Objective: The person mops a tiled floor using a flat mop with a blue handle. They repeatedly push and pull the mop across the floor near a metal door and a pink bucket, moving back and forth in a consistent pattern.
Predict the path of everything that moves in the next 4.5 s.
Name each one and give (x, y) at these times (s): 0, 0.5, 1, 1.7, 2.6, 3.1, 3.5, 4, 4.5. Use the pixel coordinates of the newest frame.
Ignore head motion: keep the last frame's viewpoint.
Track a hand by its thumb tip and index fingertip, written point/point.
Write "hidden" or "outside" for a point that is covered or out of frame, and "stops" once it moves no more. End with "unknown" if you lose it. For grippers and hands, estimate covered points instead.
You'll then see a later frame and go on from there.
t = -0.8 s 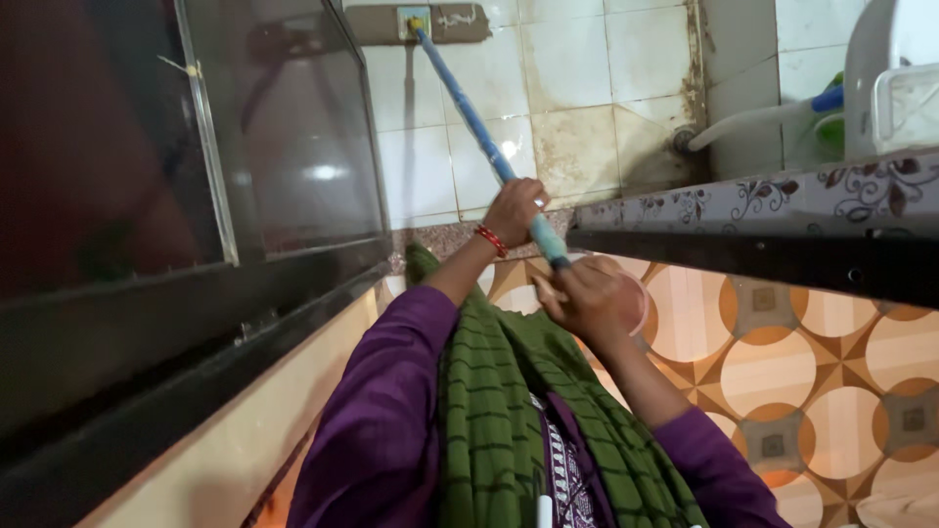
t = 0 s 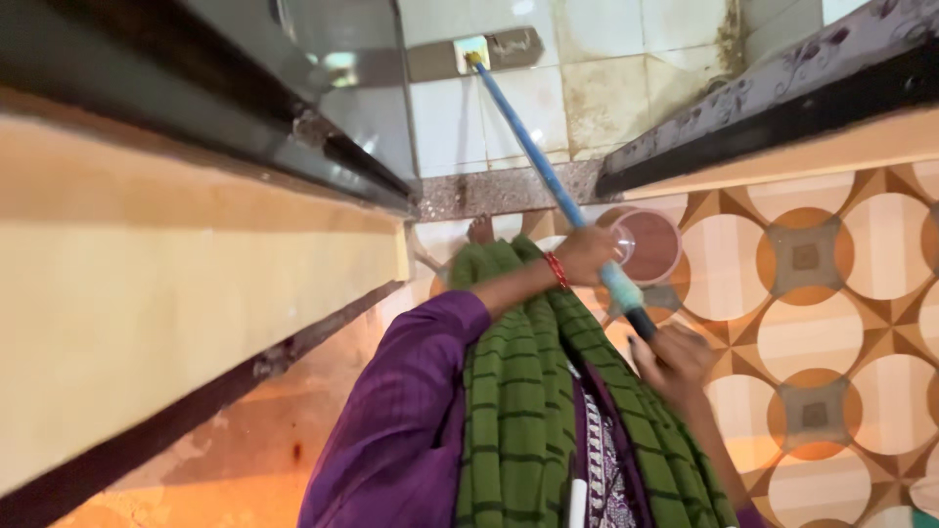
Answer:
flat mop with blue handle: (534, 154) (547, 202) (544, 32) (523, 64) (627, 195) (643, 16) (550, 22) (578, 179) (645, 273)
left hand: (613, 276)/(611, 264) (643, 352)/(643, 337) (637, 151)/(630, 140) (540, 191)/(553, 168) (688, 330)/(693, 312) (688, 163)/(676, 145) (564, 144)/(577, 140) (599, 283)/(608, 279) (654, 388)/(665, 378)
right hand: (634, 332)/(648, 348) (674, 419)/(688, 428) (653, 167)/(666, 186) (547, 246)/(560, 250) (748, 415)/(765, 407) (726, 166)/(746, 156) (552, 221)/(558, 205) (643, 351)/(654, 355) (711, 479)/(735, 499)

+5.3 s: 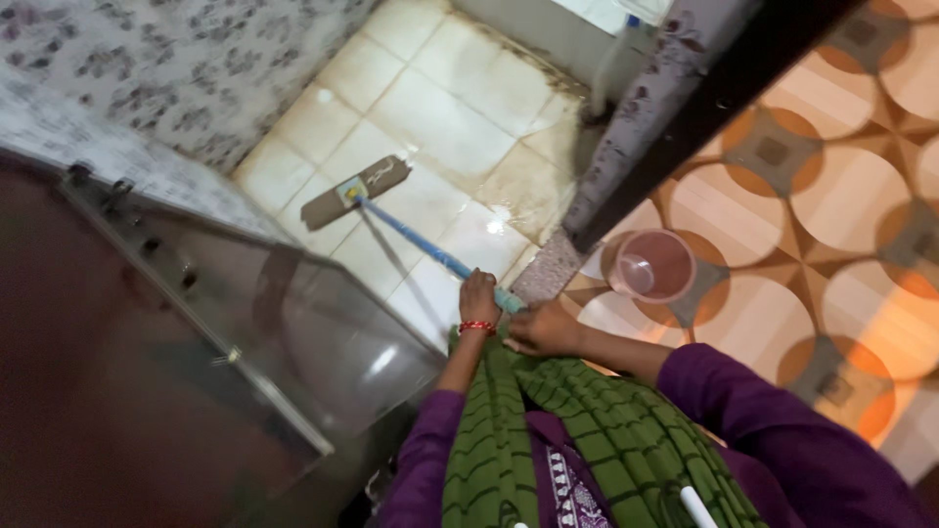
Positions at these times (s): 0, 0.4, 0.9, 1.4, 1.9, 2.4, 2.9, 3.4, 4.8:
flat mop with blue handle: (415, 238) (457, 254) (561, 342) (474, 332) (403, 304) (489, 348) (539, 410) (473, 335) (655, 459)
left hand: (491, 298)/(494, 284) (522, 308)/(527, 295) (689, 376)/(684, 362) (610, 361)/(598, 356) (509, 330)/(499, 323) (605, 364)/(602, 357) (693, 425)/(682, 412) (594, 356)/(586, 348) outside
right hand: (510, 345)/(516, 333) (549, 365)/(562, 357) (765, 450)/(786, 447) (634, 444)/(661, 449) (469, 359)/(488, 354) (600, 445)/(611, 432) (713, 491)/(701, 490) (601, 441)/(594, 426) (674, 478)/(668, 456)

